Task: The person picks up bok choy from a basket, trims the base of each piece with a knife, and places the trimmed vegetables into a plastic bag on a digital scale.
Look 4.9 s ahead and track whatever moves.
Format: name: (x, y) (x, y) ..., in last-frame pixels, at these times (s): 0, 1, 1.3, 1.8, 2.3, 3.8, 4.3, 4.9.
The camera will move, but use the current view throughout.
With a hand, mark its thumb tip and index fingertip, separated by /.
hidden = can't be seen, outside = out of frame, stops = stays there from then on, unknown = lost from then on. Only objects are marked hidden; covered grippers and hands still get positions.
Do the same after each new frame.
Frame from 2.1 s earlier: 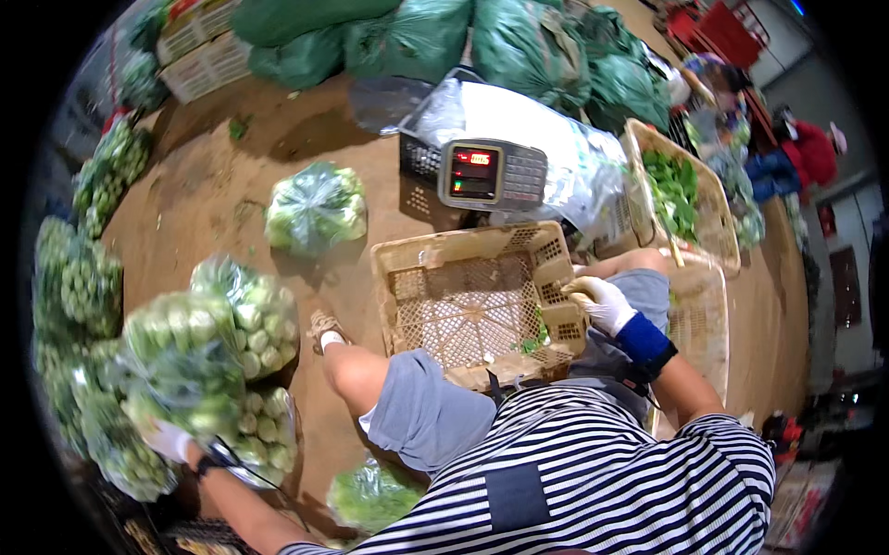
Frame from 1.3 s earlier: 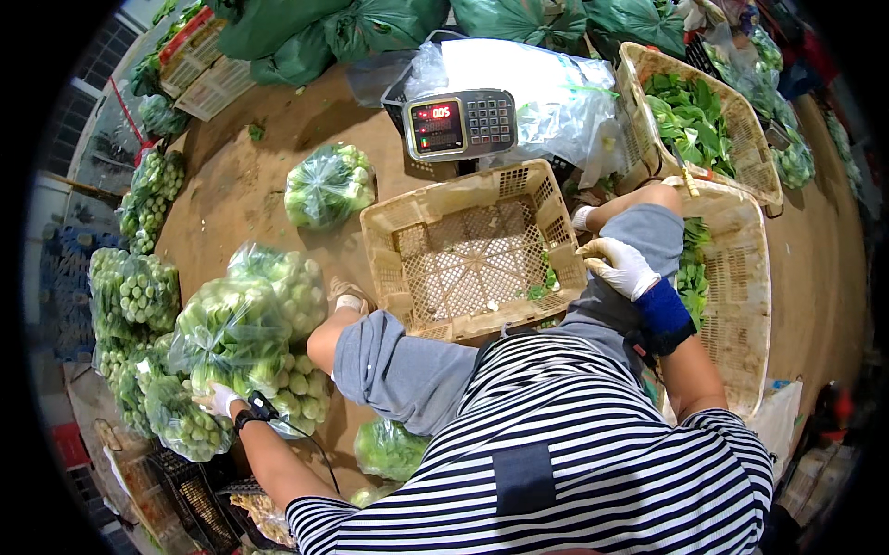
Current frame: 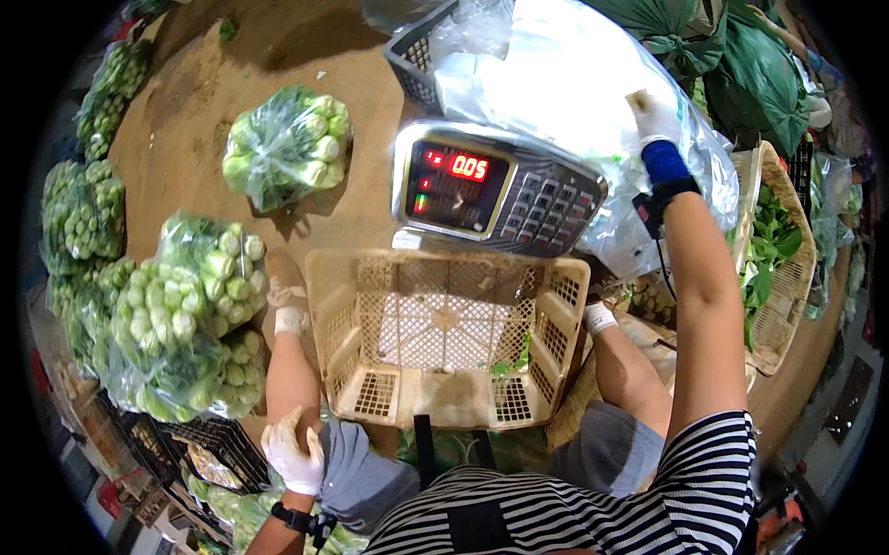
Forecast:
small beige plastic crate: (444, 337) (443, 339) (440, 319) (422, 419) stops
clear plastic bag: (576, 76) hidden (809, 348) (599, 554) (366, 550) (375, 478) (471, 469) (498, 482)
left hand: (309, 434)/(297, 413) (454, 415)/(459, 384) (458, 395)/(452, 386) (487, 488)/(476, 457) outside/(296, 554) (344, 482)/(342, 467) (450, 492)/(452, 487) (469, 507)/(466, 494)

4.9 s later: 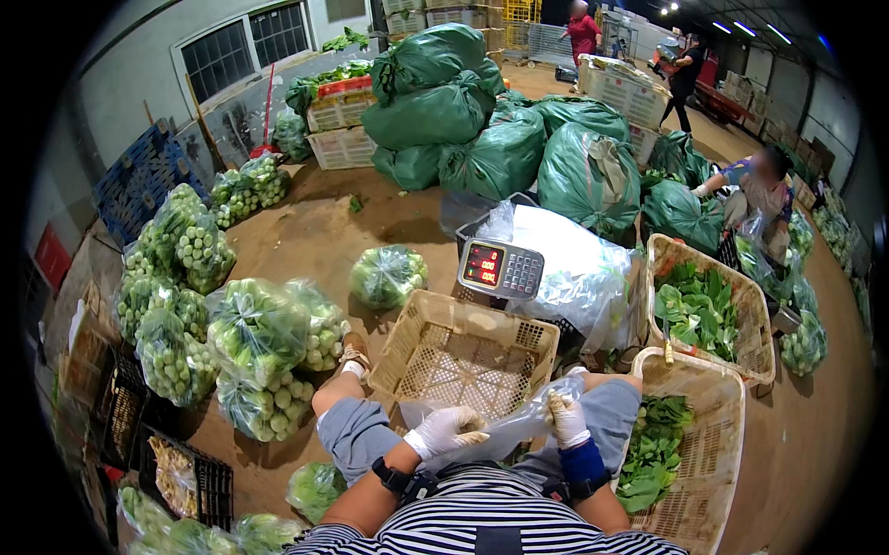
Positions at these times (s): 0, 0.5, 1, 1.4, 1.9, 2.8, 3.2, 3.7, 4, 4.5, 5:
clear plastic bag: (507, 423) (495, 426) (503, 404) (493, 404) (490, 385) (485, 367) (446, 414) (481, 401) (464, 415) (507, 243) (467, 388)
left hand: (482, 439)/(480, 430) (472, 429)/(469, 424) (488, 436)/(486, 408) (449, 399)/(459, 402) (376, 385)/(377, 389) (386, 350)/(383, 343) (342, 366)/(340, 359) (363, 377)/(362, 375) (371, 380)/(376, 384) (376, 297)/(374, 289) (371, 337)/(383, 344)
right hand: (549, 397)/(543, 403) (551, 394)/(549, 402) (503, 401)/(503, 399) (508, 400)/(510, 399) (625, 364)/(617, 368) (613, 322)/(611, 304) (587, 435)/(582, 432) (624, 381)/(632, 384) (571, 410)/(578, 405) (614, 314)/(620, 314) (578, 350)/(570, 357)

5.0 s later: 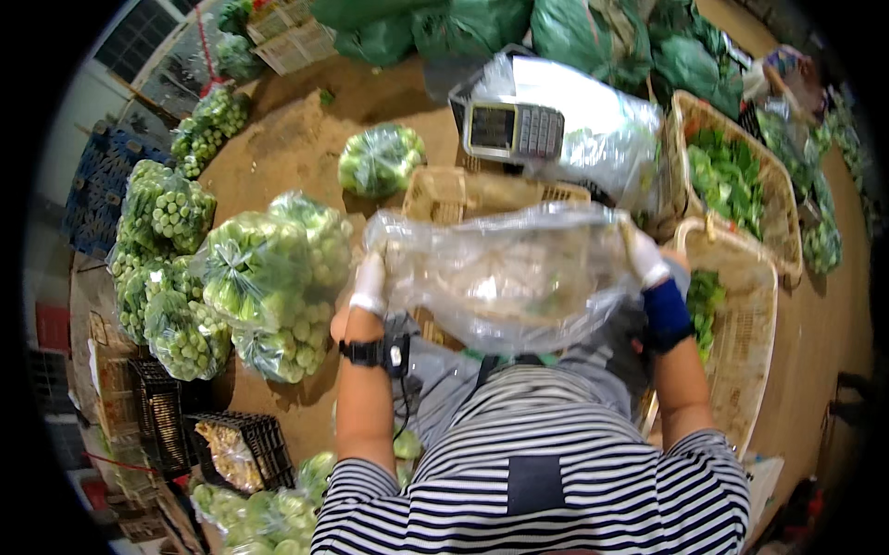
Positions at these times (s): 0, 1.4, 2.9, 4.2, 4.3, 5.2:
clear plastic bag: (503, 275) (520, 238) (528, 233) (619, 266) stops
bok choy head: hidden hidden hidden (679, 371) (679, 371) (648, 378)
left hand: (379, 238)/(395, 240) (450, 227)/(453, 239) (457, 254)/(419, 224) (583, 294)/(587, 290) (583, 292)/(587, 288) (626, 245)/(627, 247)
right hand: (624, 221)/(611, 228) (535, 296)/(529, 287) (575, 222)/(574, 213) (640, 388)/(640, 379) (642, 386)/(643, 378) (628, 378)/(647, 358)

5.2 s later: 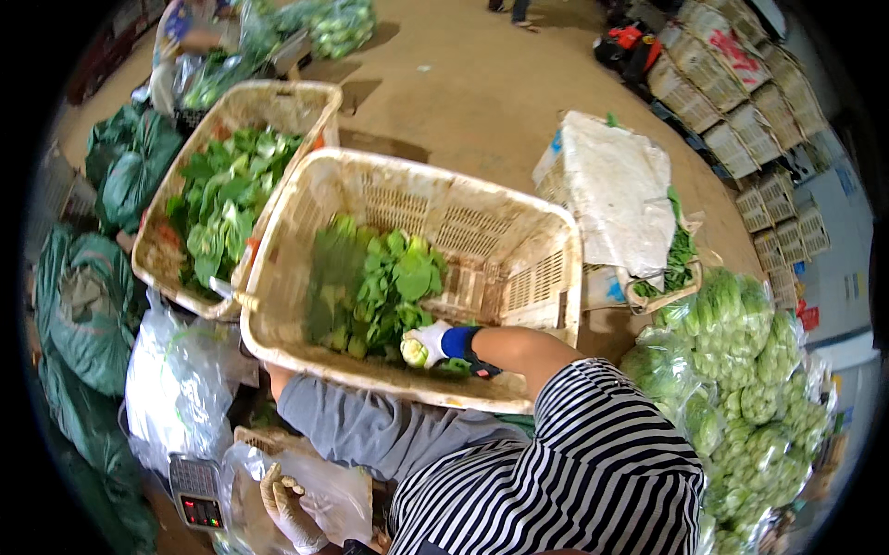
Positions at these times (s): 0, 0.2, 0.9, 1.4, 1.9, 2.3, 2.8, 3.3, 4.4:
bok choy head: (428, 352) (443, 337) (423, 391) (344, 353) (282, 366) (236, 312) (245, 307) (237, 301) (232, 285)
knife with pale wooden handle: (233, 294) (233, 294) (233, 294) (233, 294) (239, 278) (217, 291) (213, 309) (218, 290) (181, 227)
left hand: (276, 480)/(277, 466) (293, 445)/(289, 426) (417, 395)/(372, 342) (346, 346)/(305, 315) (286, 353)/(246, 348) (236, 298)/(207, 294) (237, 288)/(220, 279) (234, 286)/(223, 277) (242, 283)/(204, 271)
right hand: (429, 366)/(409, 337) (431, 349)/(421, 301) (403, 371)/(389, 319) (336, 267)/(330, 265) (254, 292)/(246, 272) (241, 270)/(223, 263) (243, 274)/(231, 269) (245, 255)/(232, 253) (216, 247)/(225, 246)

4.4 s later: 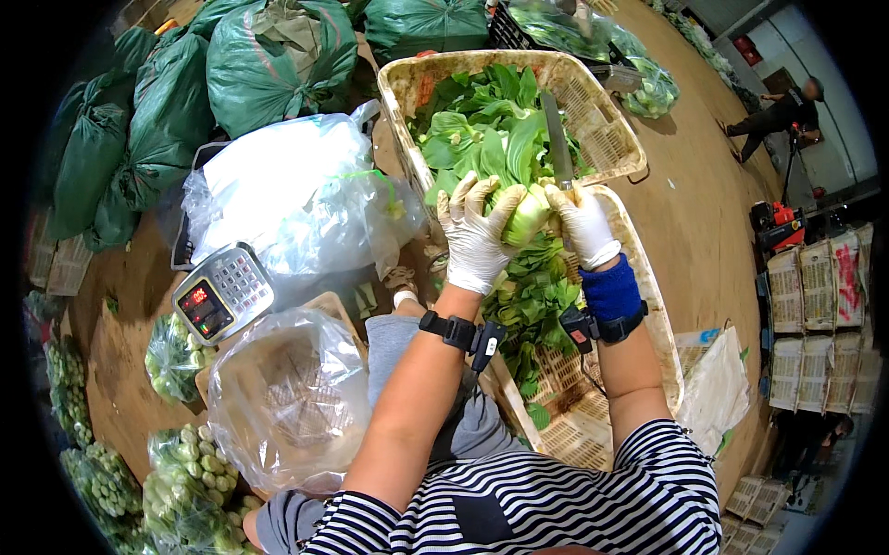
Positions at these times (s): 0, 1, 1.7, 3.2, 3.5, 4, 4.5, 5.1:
bok choy head: (525, 225) (532, 228) (543, 273) (551, 366) (579, 377) (521, 382) (249, 424) (303, 354)
knife with pale wooden handle: (558, 146) (566, 168) (567, 185) (664, 381) (712, 361) (617, 335) (314, 339) (330, 359)
left hand: (524, 229)/(520, 189) (519, 214)/(495, 173) (550, 249)/(538, 220) (542, 475)/(514, 353) (496, 478)/(485, 393) (346, 504)/(368, 415) (278, 455)/(241, 406) (328, 355)/(316, 336)
right hand: (547, 187)/(544, 191) (546, 219)/(561, 188) (559, 249)/(566, 211) (566, 426)/(593, 359) (639, 413)/(619, 351) (592, 389)/(544, 352) (324, 390)/(342, 338) (346, 371)/(351, 356)

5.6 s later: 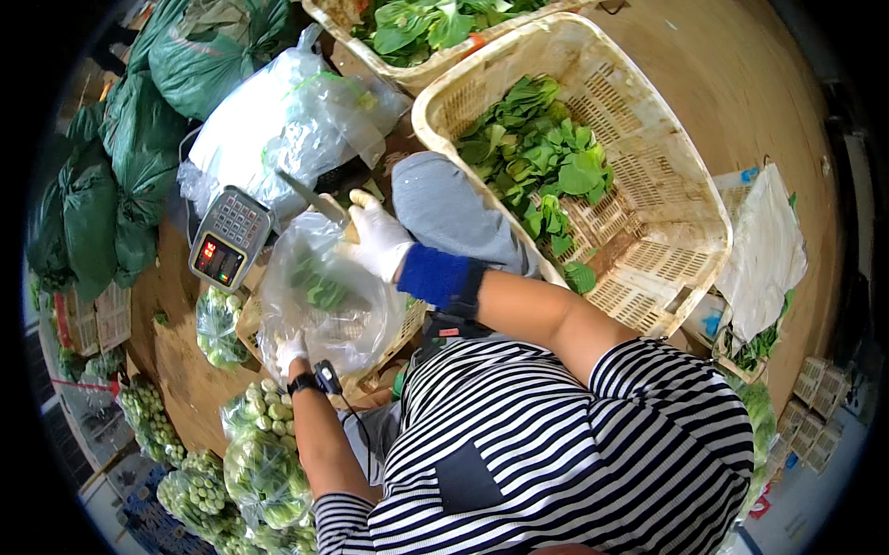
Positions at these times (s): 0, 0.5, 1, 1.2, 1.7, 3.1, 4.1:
bok choy head: (583, 169) (583, 169) (585, 173) (602, 192) (524, 86) (405, 39) (459, 54)
knife with pale wooden handle: (314, 198) (612, 157) (632, 185) (640, 196) (588, 52) (444, 38) outside
left hand: (302, 329)/(277, 332) (294, 359)/(289, 352) (282, 350)/(277, 342) (268, 315)/(255, 302) (511, 67)/(504, 45) (454, 39)/(417, 30) (479, 37)/(478, 22)
right hand: (342, 237)/(352, 207) (590, 168)/(607, 173) (590, 177)/(598, 195) (608, 194)/(622, 201) (561, 118)/(566, 96) (480, 24)/(474, 15) (477, 18)/outside

